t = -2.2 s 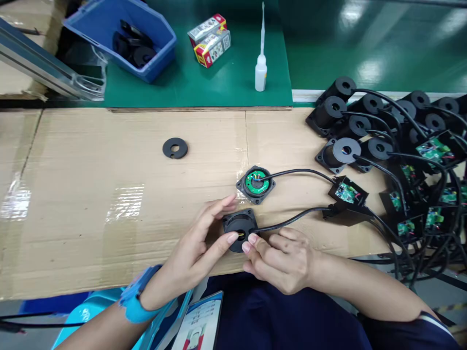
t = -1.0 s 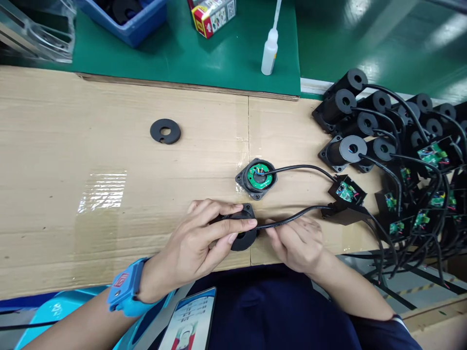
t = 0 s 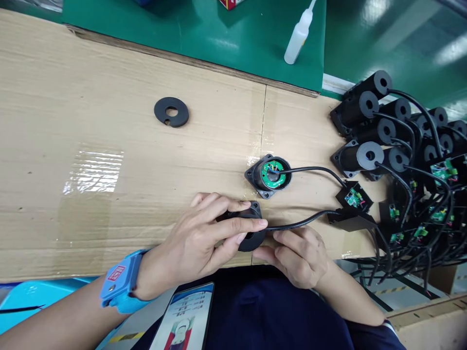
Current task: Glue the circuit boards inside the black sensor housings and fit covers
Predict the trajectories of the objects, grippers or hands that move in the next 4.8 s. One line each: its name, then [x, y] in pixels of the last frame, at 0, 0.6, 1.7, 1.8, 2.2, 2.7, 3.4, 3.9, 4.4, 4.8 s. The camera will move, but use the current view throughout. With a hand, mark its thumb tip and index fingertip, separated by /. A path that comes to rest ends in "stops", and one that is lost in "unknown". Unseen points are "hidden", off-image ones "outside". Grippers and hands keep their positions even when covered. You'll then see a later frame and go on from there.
black sensor housing with cable: [247, 227] [246, 227] [245, 225] [245, 225] [249, 227] [245, 225] [241, 235] stops
black sensor housing with cable: [269, 176] [269, 176] [269, 176] [269, 176] [259, 182] [258, 177] [259, 180] [260, 188] stops
black notched ring cover: [171, 112] [171, 112] [197, 126] [234, 150] [246, 181] [233, 172] [241, 160] [250, 170] [242, 166] [259, 184]
left hand: [238, 229]/[263, 224] [239, 229]/[265, 225] [205, 132]/[199, 133] [248, 178]/[238, 155] [261, 192]/[249, 185] [237, 177]/[238, 172] [249, 169]/[248, 128] [260, 181]/[255, 139] [251, 177]/[252, 135] [272, 202]/[285, 166]
right hand: [258, 250]/[276, 257] [259, 247]/[270, 264] [259, 262]/[252, 253] [262, 262]/[253, 255] [271, 252]/[251, 251] [267, 253]/[252, 249] [286, 172]/[287, 171] [281, 179]/[292, 192] [292, 190]/[293, 189] [294, 191]/[294, 191]

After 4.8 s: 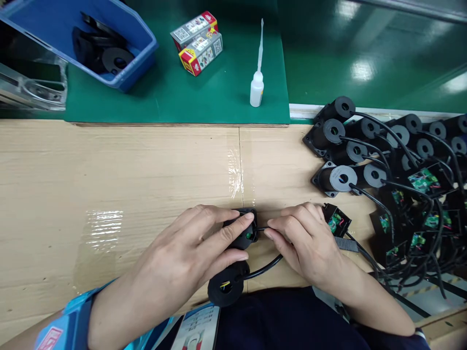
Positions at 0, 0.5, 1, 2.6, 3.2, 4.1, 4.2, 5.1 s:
black sensor housing with cable: [227, 282] [227, 282] [227, 282] [228, 269] [228, 270] [227, 282] stops
black notched ring cover: [238, 229] [243, 226] [242, 232] [247, 236] [245, 237] [244, 232] stops
left hand: [245, 253]/[253, 216] [249, 250]/[253, 215] [255, 221]/[266, 201] [213, 290]/[218, 298] [219, 284]/[233, 287] [226, 233]/[228, 203] [238, 238]/[245, 206] [242, 249]/[240, 240]
right hand: [271, 230]/[271, 230] [250, 288]/[259, 242] [253, 256]/[254, 241] [258, 253]/[257, 242] [245, 295]/[255, 240] [243, 291]/[251, 240] [244, 294]/[251, 241] [242, 300]/[253, 239]

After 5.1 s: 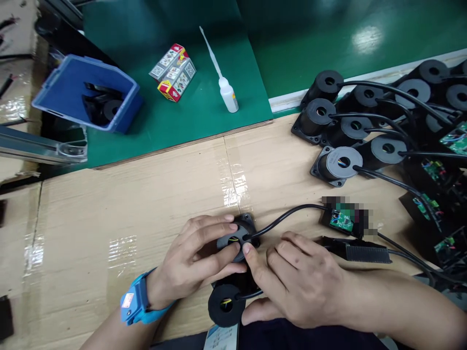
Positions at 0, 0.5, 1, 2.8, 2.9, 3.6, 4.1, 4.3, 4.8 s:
black sensor housing with cable: [228, 300] [228, 300] [228, 300] [241, 313] [237, 290] [245, 242] [280, 186] [292, 177] [296, 178]
black sensor housing with cable: [238, 238] [239, 236] [240, 237] [236, 240] [236, 240] [252, 203] [298, 154] [309, 142] [309, 144]
black notched ring cover: [234, 242] [236, 239] [235, 241] [232, 241] [232, 241] [252, 195] [299, 145] [313, 133] hidden
left hand: [237, 261]/[234, 251] [239, 252]/[247, 246] [243, 254]/[233, 249] [230, 323]/[229, 317] [231, 306]/[237, 307] [246, 249]/[232, 202] [275, 197]/[277, 143] [287, 189]/[293, 131] [296, 210]/[282, 140]
right hand: [237, 321]/[246, 249] [245, 341]/[250, 290] [288, 272]/[282, 268] [374, 271]/[381, 262] [362, 271]/[373, 245] [372, 255]/[383, 219] outside outside [413, 248]/outside

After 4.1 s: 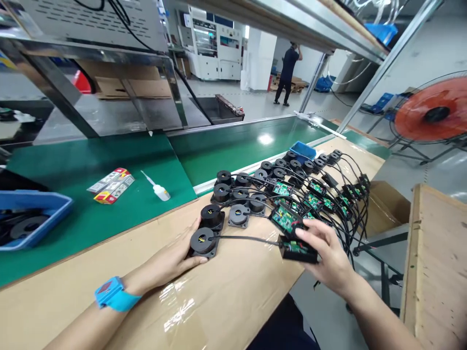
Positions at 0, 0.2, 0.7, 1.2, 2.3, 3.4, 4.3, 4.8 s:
black sensor housing with cable: [204, 242] [210, 232] stops
black sensor housing with cable: [212, 217] [215, 208] stops
left hand: [204, 254]/[198, 214] [212, 243]/[204, 205] [219, 256]/[201, 211] unknown
right hand: [300, 248]/[296, 231] [297, 212]/[294, 195] [281, 247]/[286, 220] unknown

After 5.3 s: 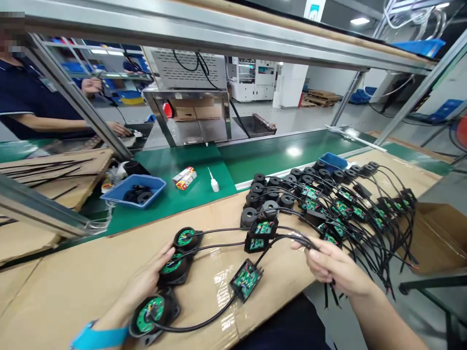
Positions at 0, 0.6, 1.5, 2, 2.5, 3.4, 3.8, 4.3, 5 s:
black sensor housing with cable: [153, 315] [197, 306] [216, 293] [216, 293] [216, 293] [216, 293] [216, 293] [215, 295] [217, 335]
black sensor housing with cable: [174, 266] [208, 256] stops
black sensor housing with cable: [187, 240] [218, 231] stops
white glue bottle with nozzle: [215, 185] [215, 185] [215, 185] [214, 186] [216, 179] [242, 220] [245, 221] [247, 215] [253, 235]
right hand: [309, 253]/[289, 248] [307, 261]/[301, 243] [241, 202]/[241, 200] [213, 188]/[216, 179] [208, 184]/[212, 184] [233, 225]/[231, 221] [238, 222]/[237, 223] [246, 215]/[245, 222] [247, 231]/[249, 233]

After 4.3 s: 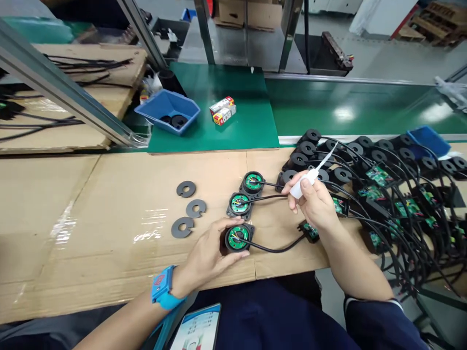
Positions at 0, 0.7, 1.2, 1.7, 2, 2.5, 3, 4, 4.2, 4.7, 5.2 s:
black sensor housing with cable: [237, 237] [235, 266] [242, 282] [246, 290] [248, 291] [248, 292] [248, 291] [246, 288] [246, 285] [248, 282] [249, 282]
white glue bottle with nozzle: [304, 184] [299, 206] [329, 263] [319, 292] [308, 287] [303, 286] [303, 284] [311, 286] [307, 266] [287, 264] [288, 258]
left hand: [245, 250]/[239, 222] [243, 282]/[244, 284] [254, 297]/[239, 300] [257, 298]/[241, 312] [259, 299]/[241, 314] [258, 298]/[239, 318] [259, 297]/[238, 318] [260, 307]/[237, 287] [255, 307]/[234, 285] stops
right hand: [303, 184]/[293, 190] [294, 201]/[289, 200] [338, 264]/[324, 251] [320, 305]/[303, 282] [301, 296]/[292, 281] [294, 296]/[285, 280] [294, 294]/[286, 279] [303, 297]/[293, 276] [304, 273]/[294, 263] [271, 273]/[276, 266] [275, 263]/[277, 260]

